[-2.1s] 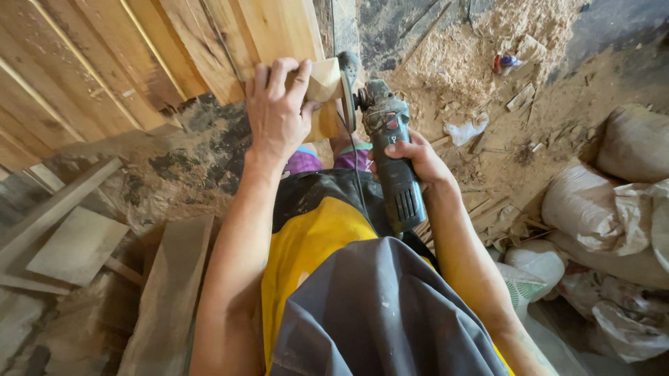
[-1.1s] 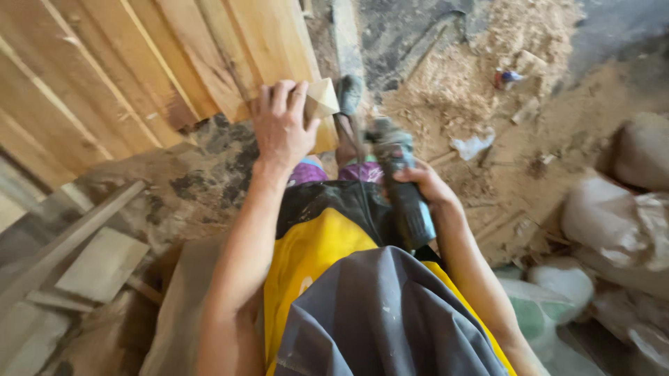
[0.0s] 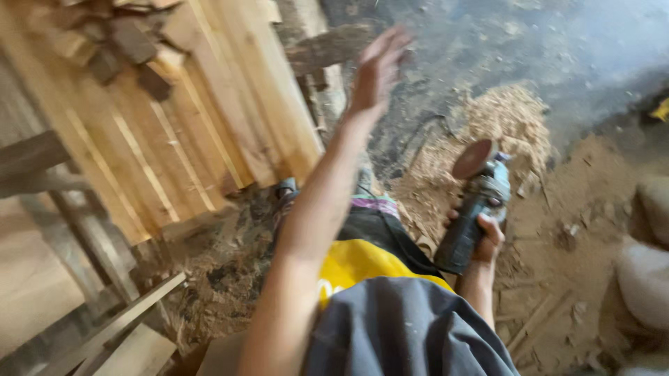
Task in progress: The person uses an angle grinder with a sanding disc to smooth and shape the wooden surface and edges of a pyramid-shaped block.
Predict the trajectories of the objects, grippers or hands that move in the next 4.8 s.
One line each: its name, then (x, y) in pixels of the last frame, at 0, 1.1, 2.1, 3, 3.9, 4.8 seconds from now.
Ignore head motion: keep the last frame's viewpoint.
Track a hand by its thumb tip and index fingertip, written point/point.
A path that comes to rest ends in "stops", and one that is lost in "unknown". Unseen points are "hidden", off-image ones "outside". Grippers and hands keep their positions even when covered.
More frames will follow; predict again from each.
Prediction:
angle grinder with sanding disc: (476, 204) (466, 264) (442, 213) (408, 199) (406, 197) (412, 200)
pyramid-shaped wooden block: hidden (331, 94) (362, 161) (370, 170) stops
left hand: (397, 38)/(399, 22) (328, 89)/(323, 89) (364, 182)/(345, 151) (364, 185)/(360, 161) stops
right hand: (484, 221)/(468, 193) (483, 301)/(464, 264) (428, 235)/(434, 214) (394, 218)/(419, 195) (392, 216)/(417, 190) (398, 217)/(422, 193)

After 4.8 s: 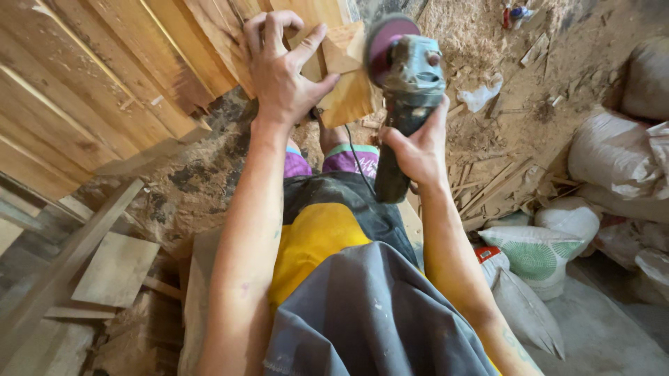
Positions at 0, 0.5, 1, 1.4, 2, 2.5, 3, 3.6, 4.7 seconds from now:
angle grinder with sanding disc: (409, 104) (431, 114) (417, 107) (398, 100) (397, 98) (429, 107) (411, 102) (410, 108) (414, 102)
pyramid-shaped wooden block: (344, 48) (329, 54) (339, 51) (337, 53) (339, 53) (330, 42) (340, 53) (340, 57) (341, 51)
left hand: (331, 79)/(325, 34) (343, 77)/(294, 52) (333, 83)/(314, 31) (331, 84)/(321, 38) (332, 82)/(326, 38) (329, 70)/(296, 15) (334, 81)/(317, 37) stops
right hand: (386, 133)/(423, 93) (404, 137)/(442, 100) (393, 136)/(430, 95) (376, 131)/(418, 81) (381, 130)/(425, 79) (405, 131)/(447, 89) (391, 133)/(431, 88) stops

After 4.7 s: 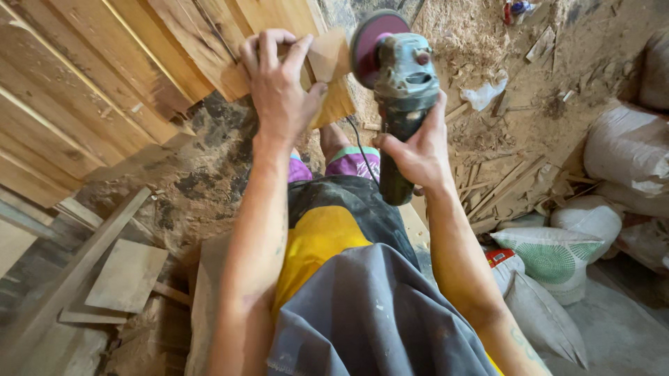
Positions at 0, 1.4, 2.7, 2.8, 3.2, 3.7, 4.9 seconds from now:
angle grinder with sanding disc: (402, 102) (418, 104) (384, 101) (394, 102) (418, 105) (390, 101) (393, 102)
pyramid-shaped wooden block: (329, 55) (319, 60) (326, 59) (329, 57) (309, 43) (327, 52) (318, 54)
left hand: (322, 82)/(307, 40) (327, 87)/(284, 40) (322, 80)/(317, 40) (320, 80)/(314, 39) (319, 75)/(271, 31) (320, 79)/(312, 34) (313, 76)/(298, 31)

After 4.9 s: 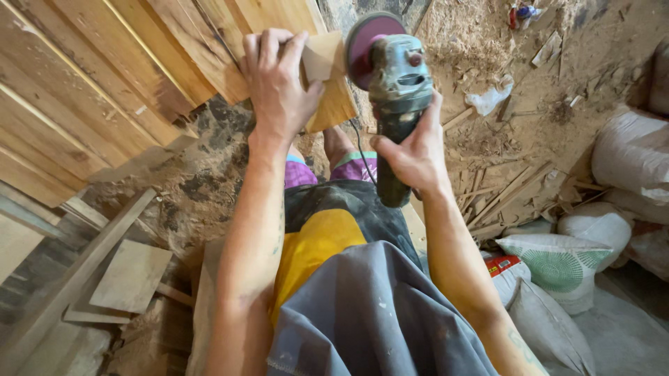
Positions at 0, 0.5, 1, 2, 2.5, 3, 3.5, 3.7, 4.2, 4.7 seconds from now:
angle grinder with sanding disc: (397, 104) (388, 107) (416, 115) (393, 104) (398, 132) (430, 100) (406, 114) (403, 116) (400, 121) (403, 121)
pyramid-shaped wooden block: (323, 56) (322, 60) (322, 63) (321, 68) (318, 68) (290, 69) (324, 67) (323, 63) (323, 69) (324, 73)
left hand: (318, 78)/(303, 33) (322, 81)/(307, 40) (324, 86)/(302, 42) (316, 95)/(305, 56) (318, 95)/(302, 55) (300, 100)/(271, 59) (328, 92)/(314, 47) (328, 91)/(312, 49) (328, 95)/(311, 53) (327, 97)/(313, 59)
right hand: (379, 136)/(421, 86) (373, 139)/(411, 91) (408, 138)/(413, 101) (395, 118)/(387, 81) (400, 139)/(397, 111) (434, 109)/(426, 82) (410, 126)/(396, 98) (408, 128)/(395, 98) (402, 129)/(391, 101) (402, 127)/(393, 92)

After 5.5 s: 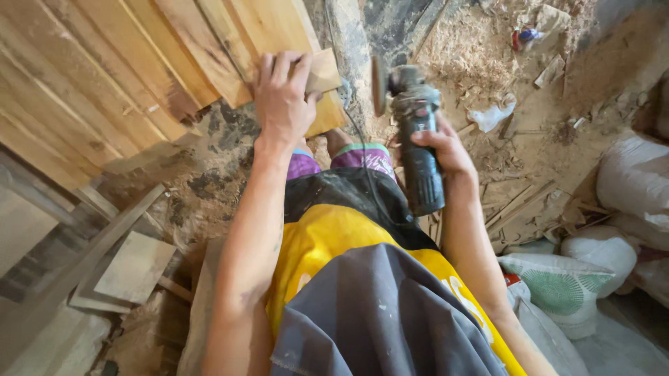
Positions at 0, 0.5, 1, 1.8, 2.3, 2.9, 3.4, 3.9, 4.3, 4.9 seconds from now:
angle grinder with sanding disc: (415, 131) (394, 127) (398, 128) (405, 130) (399, 123) (401, 130) (423, 126) (437, 135) (449, 138) (473, 150)
pyramid-shaped wooden block: (322, 71) (327, 72) (327, 75) (323, 69) (330, 76) (328, 75) (309, 76) (302, 66) (298, 72) hidden
left hand: (319, 95)/(311, 57) (323, 92)/(316, 62) (321, 93)/(317, 64) (322, 91)/(309, 53) (322, 96)/(315, 65) (324, 96)/(315, 65) (311, 90)/(285, 61) (304, 84)/(293, 48) (301, 77)/(313, 55) outside
right hand: (417, 136)/(412, 109) (394, 132)/(391, 107) (397, 133)/(391, 103) (405, 136)/(405, 108) (398, 130)/(394, 96) (399, 134)/(398, 102) (416, 139)/(431, 101) (435, 139)/(442, 109) (449, 142)/(452, 118) (477, 161)/(489, 133)

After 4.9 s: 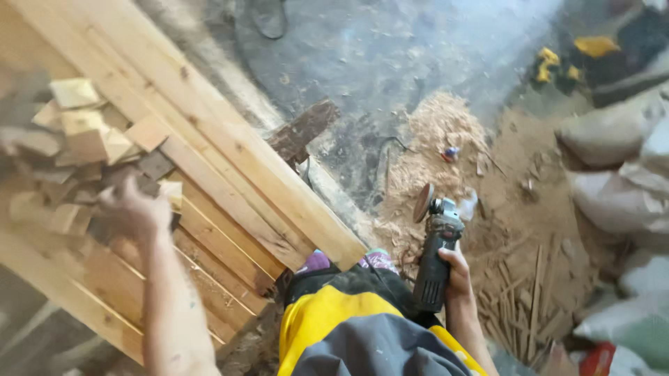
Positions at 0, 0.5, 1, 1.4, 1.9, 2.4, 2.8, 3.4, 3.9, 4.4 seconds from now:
angle grinder with sanding disc: (439, 245) (451, 253) (441, 238) (410, 230) (363, 229) (355, 230) (364, 231) (360, 231) (361, 232) (374, 227)
yellowish pyramid-shaped wooden block: hidden (112, 185) (280, 223) (300, 230) (312, 220) (314, 223) (314, 222) (315, 224) (313, 224) (307, 228)
left hand: (170, 183)/(139, 171) (117, 189)/(110, 186) (276, 224)/(270, 214) (298, 229)/(289, 219) (318, 238)/(297, 219) (319, 241)/(301, 220) (321, 240)/(299, 221) (320, 241)/(300, 222) (318, 243)/(299, 222) (324, 238)/(290, 235)
right hand: (444, 251)/(443, 231) (466, 264)/(438, 243) (465, 252)/(422, 225) (424, 252)/(400, 231) (359, 254)/(365, 227) (350, 253)/(360, 218) (358, 251)/(368, 220) (354, 250)/(367, 217) (357, 250)/(368, 217) (368, 244)/(378, 218)

